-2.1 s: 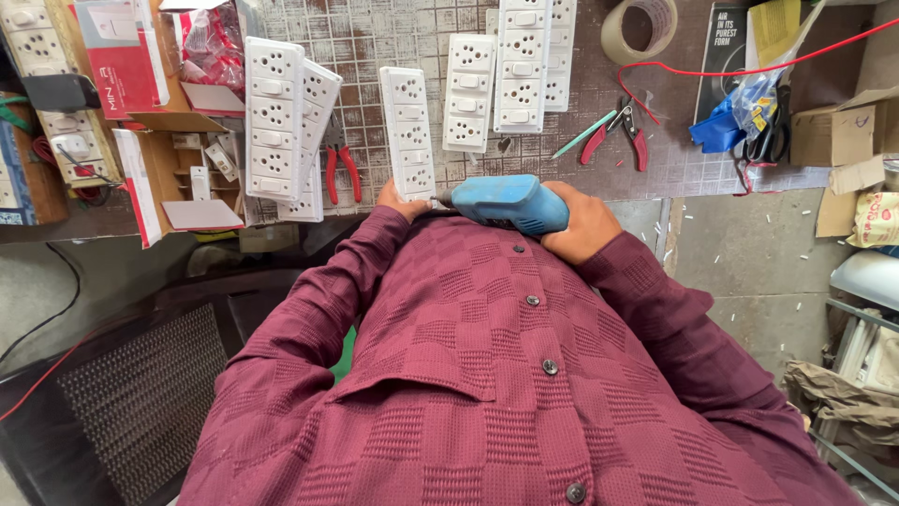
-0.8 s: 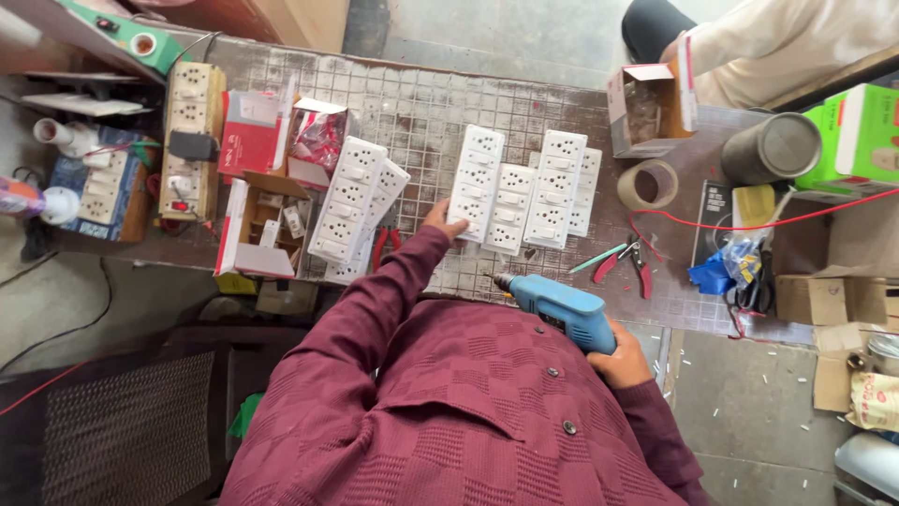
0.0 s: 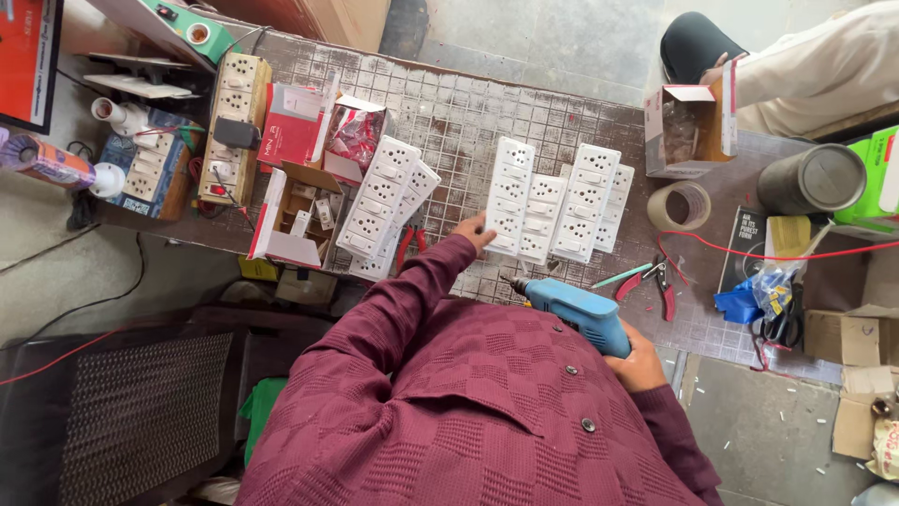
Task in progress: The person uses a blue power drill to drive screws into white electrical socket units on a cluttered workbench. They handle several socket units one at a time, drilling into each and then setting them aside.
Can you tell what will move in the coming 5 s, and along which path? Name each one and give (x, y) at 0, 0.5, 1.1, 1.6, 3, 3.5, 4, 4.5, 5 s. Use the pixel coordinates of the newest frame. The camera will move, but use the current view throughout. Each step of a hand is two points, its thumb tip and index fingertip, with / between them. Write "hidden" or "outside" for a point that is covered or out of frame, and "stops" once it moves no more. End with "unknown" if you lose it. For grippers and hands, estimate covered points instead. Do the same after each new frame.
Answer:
long white socket unit: (378, 197) (380, 191) (448, 241) (457, 254) (460, 259) (460, 253) (469, 259) (472, 257) (470, 250)
left hand: (503, 232)/(501, 207) (406, 206)/(363, 167) (445, 225)/(445, 218) (443, 231)/(447, 214) (458, 274)/(450, 242) (445, 224)/(448, 214) (458, 296)/(457, 235) (477, 304)/(461, 251) (476, 303)/(464, 251)
right hand: (598, 357)/(609, 315) (599, 351)/(607, 307) (590, 368)/(598, 322) (590, 367)/(599, 320) (581, 371)/(591, 324) (594, 367)/(604, 321) (597, 375)/(606, 330) (592, 375)/(602, 330) (605, 379)/(609, 332)

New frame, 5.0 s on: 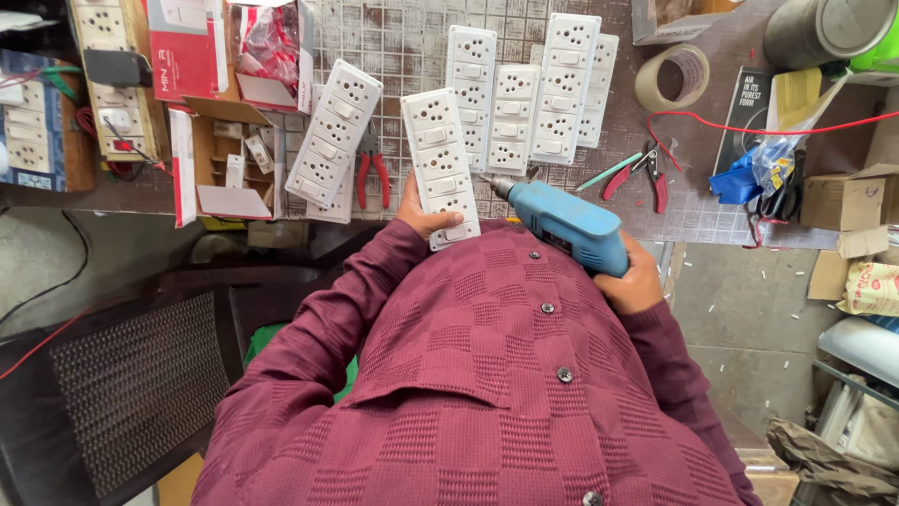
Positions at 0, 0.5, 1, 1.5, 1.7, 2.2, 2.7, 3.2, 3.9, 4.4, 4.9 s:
blue power drill: (567, 224) (596, 223) (605, 229) (611, 232) (593, 218) (591, 235) (583, 242) (578, 221) (656, 207) (675, 177) (651, 168)
long white socket unit: (440, 167) (444, 143) (485, 172) (498, 177) (416, 79) (413, 108) (431, 99) (413, 102) (434, 140) (412, 132) (419, 101)
left hand: (458, 218)/(438, 164) (430, 195)/(425, 150) (431, 146)/(415, 108) (441, 148)/(422, 109) (447, 160)/(434, 115) (449, 179)/(440, 142) (451, 181)/(440, 142) (446, 169)/(433, 136) (417, 160)/(427, 141) (406, 124)/(401, 125) (395, 105)/(407, 98)
right hand: (596, 275)/(598, 228) (620, 285)/(623, 246) (610, 275)/(608, 234) (611, 273)/(610, 231) (617, 277)/(619, 240) (622, 293)/(624, 252) (621, 293)/(623, 235) (613, 284)/(618, 237) (657, 269)/(656, 228) (666, 221)/(653, 189) (637, 207)/(621, 179)

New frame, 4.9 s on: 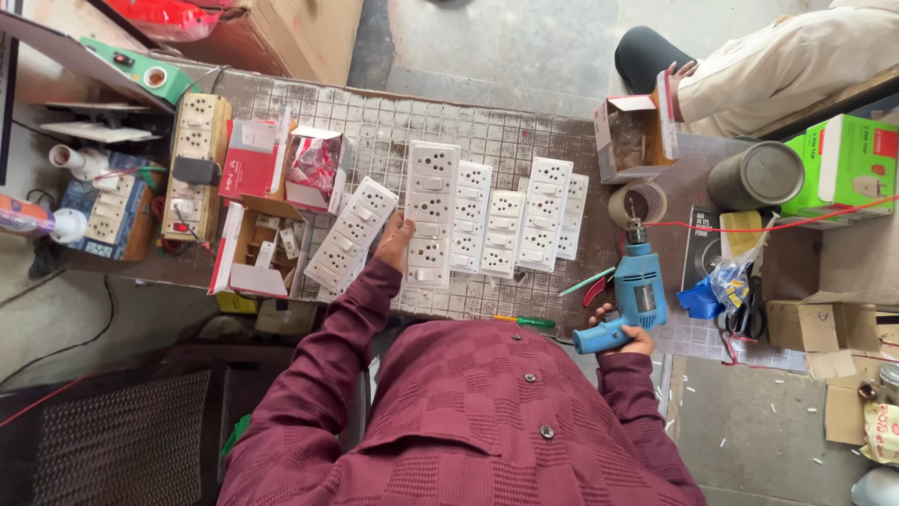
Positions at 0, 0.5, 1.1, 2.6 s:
long white socket unit: (430, 214) (432, 209) (409, 214) (408, 216)
left hand: (410, 216)/(421, 211) (409, 219)/(413, 207) (418, 222)/(401, 212) (496, 227)/(497, 200)
right hand: (628, 323)/(613, 296) (601, 301)/(602, 312) (517, 242)/(560, 215) (512, 273)/(519, 254)

